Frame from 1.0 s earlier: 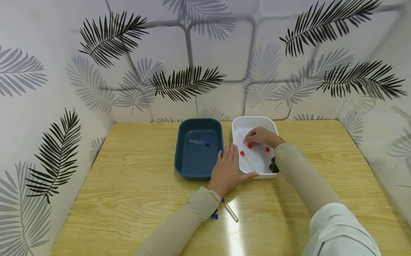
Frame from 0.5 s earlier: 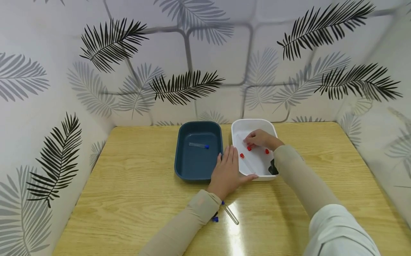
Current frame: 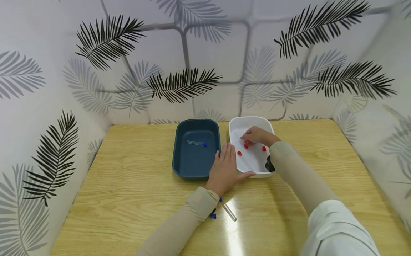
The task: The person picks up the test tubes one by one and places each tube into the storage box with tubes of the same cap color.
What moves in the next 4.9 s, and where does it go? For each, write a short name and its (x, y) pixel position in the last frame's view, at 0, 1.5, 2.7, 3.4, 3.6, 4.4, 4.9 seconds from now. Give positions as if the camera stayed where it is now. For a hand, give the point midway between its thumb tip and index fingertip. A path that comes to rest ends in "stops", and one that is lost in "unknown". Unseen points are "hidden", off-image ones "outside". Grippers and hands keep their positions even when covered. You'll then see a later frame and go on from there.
clear test tube with blue cap: (228, 210) (228, 210) (228, 210) (238, 220) (239, 221) (241, 222) (228, 201)
right hand: (240, 139) (235, 148) unknown

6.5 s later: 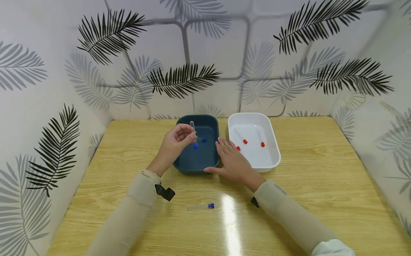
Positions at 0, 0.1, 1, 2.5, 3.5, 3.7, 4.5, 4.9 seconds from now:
clear test tube with blue cap: (194, 135) (193, 135) (195, 143) (200, 152) (201, 153) (203, 155) (210, 156) (210, 156)
left hand: (196, 133) (196, 132) (198, 139) (203, 148) (204, 150) (204, 150) (203, 148) (200, 149)

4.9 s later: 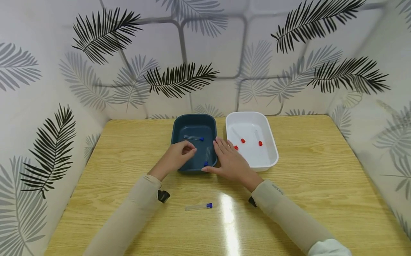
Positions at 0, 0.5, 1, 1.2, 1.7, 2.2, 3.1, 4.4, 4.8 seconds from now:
clear test tube with blue cap: (198, 207) (198, 207) (198, 207) (198, 207) (202, 204) (203, 205) (204, 201) (189, 146) (189, 142)
left hand: (198, 149) (198, 173) (203, 192) (204, 196) (206, 198) (206, 199) (206, 196) (194, 143) (193, 137)

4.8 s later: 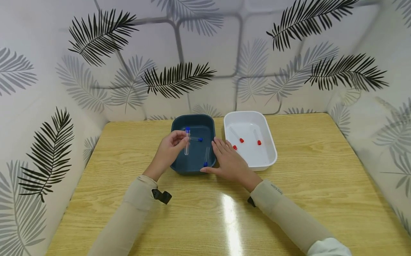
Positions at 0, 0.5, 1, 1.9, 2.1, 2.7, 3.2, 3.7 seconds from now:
clear test tube with blue cap: (187, 142) (187, 142) (188, 145) (193, 152) (193, 152) (194, 152) (194, 152) (201, 153)
left hand: (191, 136) (190, 137) (192, 140) (197, 147) stops

